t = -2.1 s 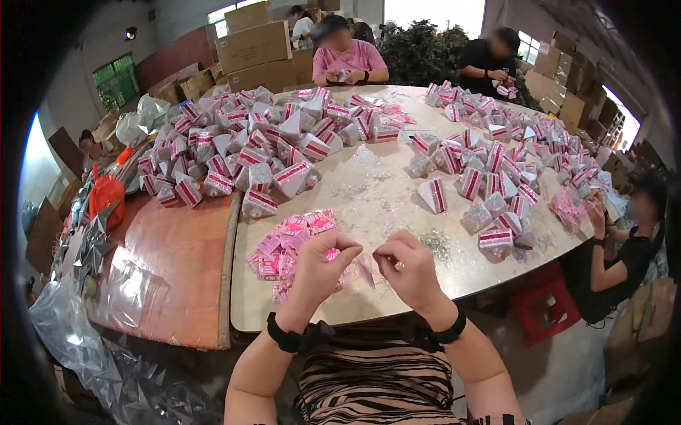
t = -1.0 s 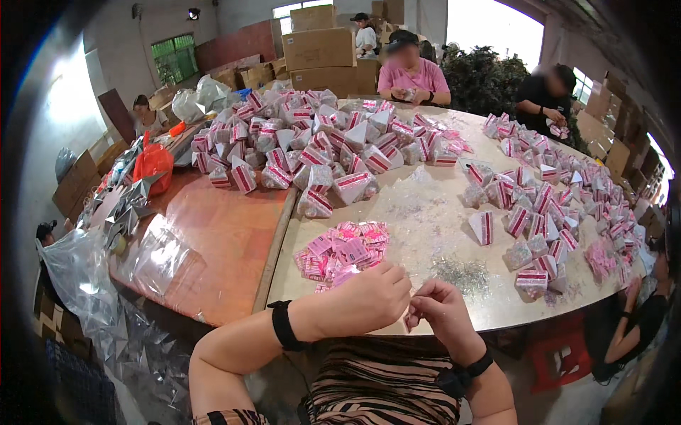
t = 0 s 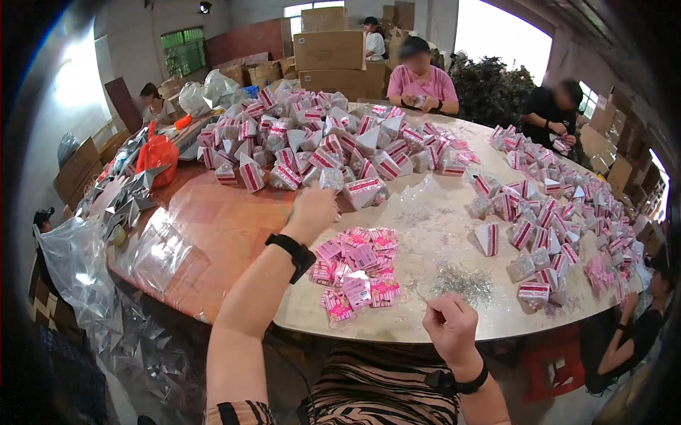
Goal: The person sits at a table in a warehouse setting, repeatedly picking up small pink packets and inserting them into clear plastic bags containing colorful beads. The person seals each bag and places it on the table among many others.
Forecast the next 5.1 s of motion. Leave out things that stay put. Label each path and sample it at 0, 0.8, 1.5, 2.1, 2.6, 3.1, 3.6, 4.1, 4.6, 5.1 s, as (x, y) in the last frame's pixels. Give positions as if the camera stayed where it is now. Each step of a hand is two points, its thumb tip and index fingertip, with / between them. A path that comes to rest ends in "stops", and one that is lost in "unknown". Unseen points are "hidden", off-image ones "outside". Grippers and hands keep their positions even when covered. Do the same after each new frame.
glittery cake-slice ornament with pink stripes: (328, 206) (340, 219) (394, 257) (399, 258) (399, 254) (400, 254) (399, 254) (394, 265) stops
left hand: (332, 207)/(328, 196) (336, 228)/(324, 210) (381, 254)/(377, 237) (384, 263)/(377, 241) (388, 267)/(376, 239) (393, 269)/(380, 240) stops
right hand: (431, 308)/(432, 307) (429, 299)/(433, 299) (408, 275)/(413, 276) (406, 278)/(410, 277) (406, 283)/(409, 277) (409, 283)/(415, 279) stops

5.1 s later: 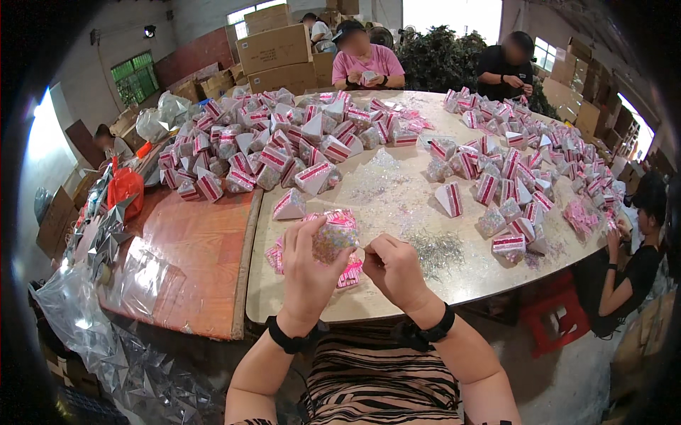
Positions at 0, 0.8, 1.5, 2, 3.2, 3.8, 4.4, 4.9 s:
glittery cake-slice ornament with pink stripes: (333, 240) (337, 235) (339, 233) (339, 232) (336, 247) (342, 251) (342, 261) (583, 129)
small pink printed tag: hidden hidden (380, 281) (381, 281) hidden (353, 280) hidden hidden
left hand: (345, 250)/(324, 219) (339, 258)/(317, 224) (343, 257)/(313, 226) (342, 257)/(315, 225) (340, 256)/(323, 224) (339, 257)/(327, 225) (342, 268)/(329, 233) (326, 265)/(321, 247)
right hand: (369, 258)/(372, 256) (365, 260)/(364, 259) (369, 256)/(366, 261) (367, 258)/(364, 262) (362, 260)/(362, 262) (358, 270)/(364, 270) (358, 279)/(368, 283) (577, 174)/(587, 169)

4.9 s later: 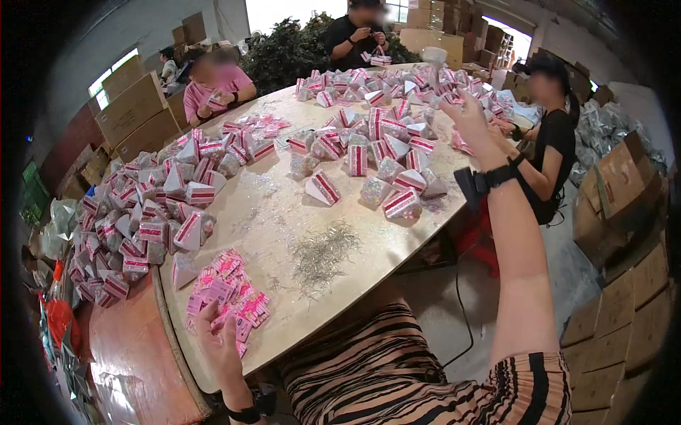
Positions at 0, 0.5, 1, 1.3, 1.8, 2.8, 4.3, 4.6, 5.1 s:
left hand: (230, 317)/(218, 302) (264, 323)/(250, 309) (269, 327)/(258, 314) (259, 332)/(247, 319) (255, 324)/(239, 304) (251, 345)/(247, 302) (248, 324)/(247, 300) (246, 325)/(236, 299) (257, 328)/(252, 313)
right hand: (442, 104)/(452, 95) (360, 291)/(354, 274) (329, 329)/(314, 302) (338, 323)/(327, 315) (325, 307)/(323, 305) (267, 292)/(267, 288) (271, 319)/(274, 316) (268, 320)/(268, 317) (273, 307)/(271, 305)

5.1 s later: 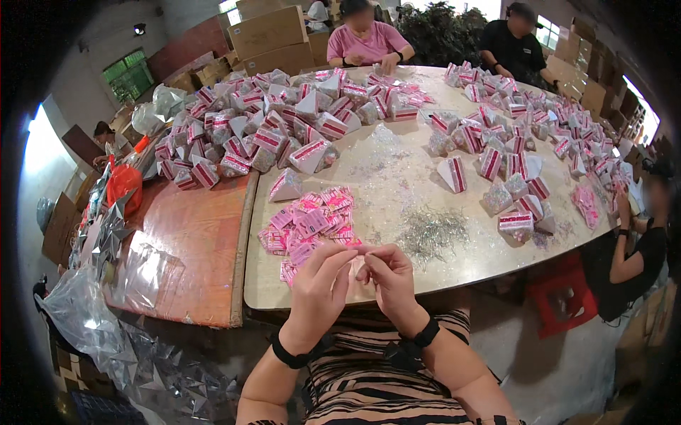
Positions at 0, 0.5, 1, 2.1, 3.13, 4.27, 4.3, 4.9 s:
glittery cake-slice ornament with pink stripes: (285, 186) (285, 186) (285, 186) (284, 179) (340, 205) (340, 207) stops
small pink printed tag: (356, 262) (349, 292) (348, 321) hidden hidden hidden hidden hidden
left hand: (348, 269)/(354, 253) (340, 291)/(343, 282) (330, 313)/(327, 307) (295, 189)/(284, 170) (338, 231)/(327, 196) (340, 236)/(332, 207) (340, 236)/(333, 207) (338, 241)/(334, 211)
right hand: (370, 257)/(369, 255) (357, 274)/(355, 274) (341, 306)/(338, 309) (394, 262)/(393, 252) (369, 226)/(371, 223) (365, 231)/(368, 227) stops

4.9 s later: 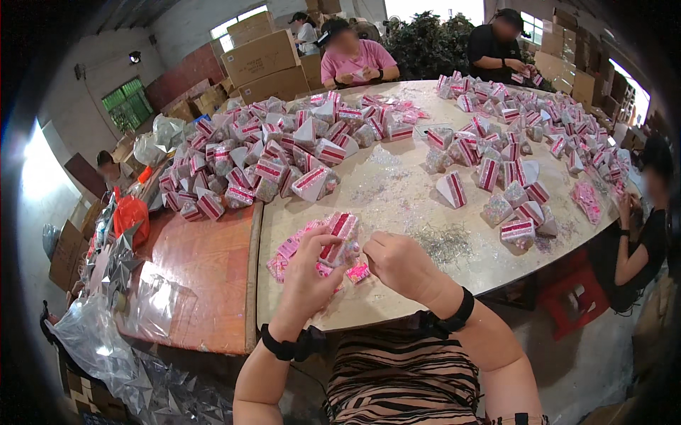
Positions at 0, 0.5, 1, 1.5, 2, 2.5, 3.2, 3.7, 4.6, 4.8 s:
glittery cake-slice ornament with pink stripes: (340, 239) (345, 247) (361, 288) (361, 288) (363, 287) (369, 295) (369, 297) (373, 297) (363, 285) (356, 286)
left hand: (343, 268)/(337, 240) (342, 269)/(339, 243) (347, 294)/(348, 280) (347, 288)/(348, 281) (351, 292)/(350, 286) (351, 291)/(350, 287) (375, 310)/(355, 280) (378, 314)/(361, 282) (364, 313)/(364, 280) (369, 306)/(369, 283)
right hand: (369, 260)/(371, 256) (377, 263)/(373, 258) (398, 283)/(398, 281) (392, 298)/(394, 294) (395, 301)/(393, 297) (389, 302)/(386, 300) (384, 295)/(382, 290) (384, 298)/(383, 291) (387, 297)/(384, 292) (396, 297)/(393, 291)

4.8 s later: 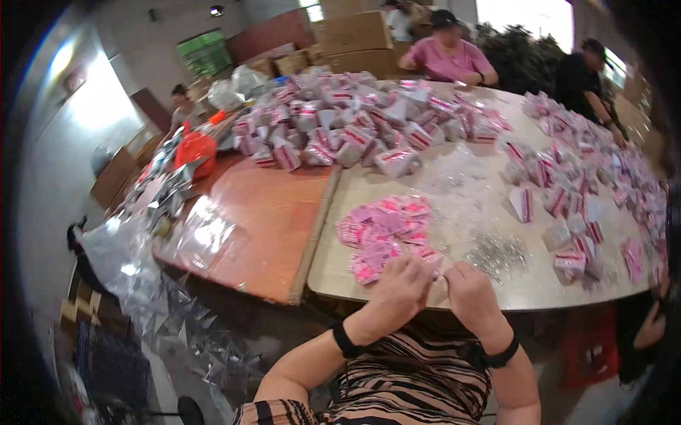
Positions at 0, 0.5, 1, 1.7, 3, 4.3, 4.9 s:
glittery cake-slice ornament with pink stripes: (430, 260) (428, 280) (417, 284) (410, 282) (417, 272) (412, 281) hidden
left hand: (424, 289)/(432, 266) (422, 293)/(431, 268) (412, 300)/(423, 267) (411, 299)/(419, 268) (409, 292)/(418, 263) (403, 304)/(410, 272) (407, 288)/(411, 253)
right hand: (451, 287)/(450, 281) (447, 287)/(444, 282) (442, 286)/(440, 280) (437, 283)/(436, 277) (438, 284)/(437, 278) (422, 282)/(425, 280) (610, 220)/(613, 217)

